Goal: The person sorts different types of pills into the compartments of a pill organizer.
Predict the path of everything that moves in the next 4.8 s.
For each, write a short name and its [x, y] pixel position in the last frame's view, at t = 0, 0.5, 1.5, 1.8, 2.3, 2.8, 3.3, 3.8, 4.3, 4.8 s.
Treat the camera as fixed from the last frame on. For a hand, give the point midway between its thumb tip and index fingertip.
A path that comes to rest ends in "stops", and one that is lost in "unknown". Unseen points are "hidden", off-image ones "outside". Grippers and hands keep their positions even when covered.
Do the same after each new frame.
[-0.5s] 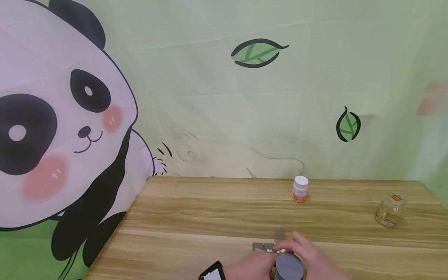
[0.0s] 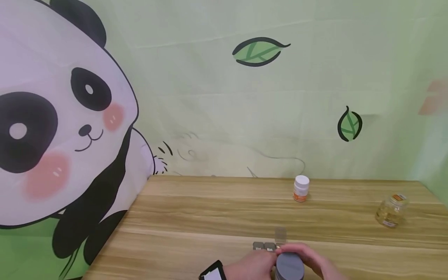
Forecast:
right hand: [280, 253] [274, 257] [269, 256] [270, 254] [283, 255] [268, 252] [286, 254] [273, 253] [284, 254] [282, 256]

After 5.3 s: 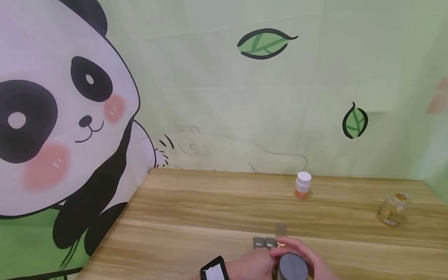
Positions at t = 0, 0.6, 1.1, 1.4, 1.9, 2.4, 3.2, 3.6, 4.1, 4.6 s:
pill bottle with grey cap: [292, 270] [292, 272] [304, 267] [326, 257] [316, 228] [289, 202] [275, 195] stops
left hand: [278, 268] [279, 271] [282, 263] [267, 245] [255, 227] [256, 228] [257, 230] [262, 236] stops
right hand: [275, 250] [281, 257] [293, 251] [310, 237] [304, 209] [280, 184] [279, 194] [280, 219] [271, 219] [274, 236]

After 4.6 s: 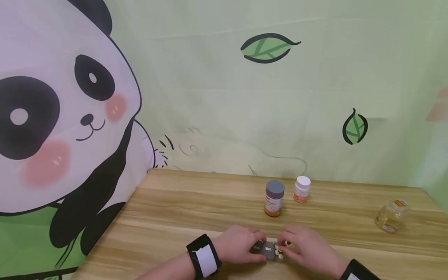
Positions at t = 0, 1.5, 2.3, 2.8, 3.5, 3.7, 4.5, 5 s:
left hand: [260, 242] [256, 241] [256, 242] [256, 241] [256, 241] [256, 239] [254, 222] [253, 224]
right hand: [272, 239] [260, 240] [259, 242] [260, 237] [261, 222] [268, 217] [299, 180] [291, 182]

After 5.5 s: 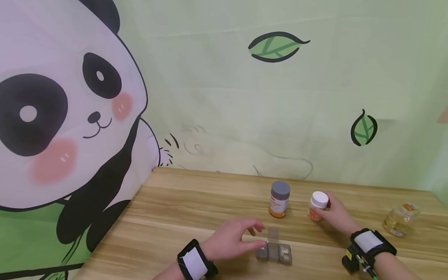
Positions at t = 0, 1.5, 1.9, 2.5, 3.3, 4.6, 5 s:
small white pill bottle with orange label: [317, 208] [287, 279] [287, 279] outside outside stops
white bottle cap: [320, 198] [288, 277] [288, 277] [286, 277] [288, 277] stops
left hand: [259, 228] [273, 267] [279, 271] [273, 272] stops
right hand: [303, 197] [277, 266] [280, 269] [275, 272] [282, 263] [284, 260] unknown

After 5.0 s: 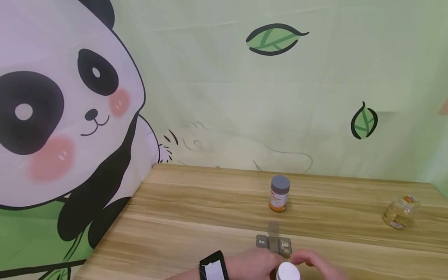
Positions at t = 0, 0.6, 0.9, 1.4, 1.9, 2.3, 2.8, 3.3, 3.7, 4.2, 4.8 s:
small white pill bottle with orange label: [286, 276] [286, 277] [285, 275] [286, 273] [286, 272] [286, 272] [286, 272] [286, 272] [286, 272] [287, 270] [296, 264]
white bottle cap: [289, 272] [291, 272] [301, 266] [323, 260] [338, 266] stops
left hand: [274, 269] [272, 268] [276, 270] [276, 269] [278, 270] [278, 270] [279, 270] [279, 271] [266, 256] [258, 237] [258, 238]

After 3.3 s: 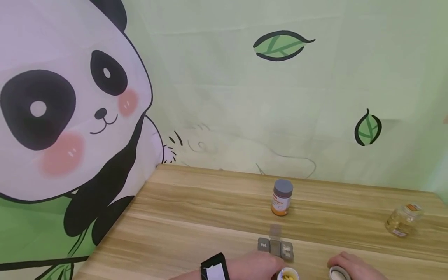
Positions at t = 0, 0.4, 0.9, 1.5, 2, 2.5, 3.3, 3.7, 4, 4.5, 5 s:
small white pill bottle with orange label: [288, 275] [288, 276] [289, 273] [297, 268] [308, 245] [295, 246] [291, 245] stops
left hand: [281, 274] [268, 259] [260, 240] stops
right hand: [318, 265] [294, 264] [276, 265] [285, 259] [292, 236] [282, 238] [280, 236] [279, 235] stops

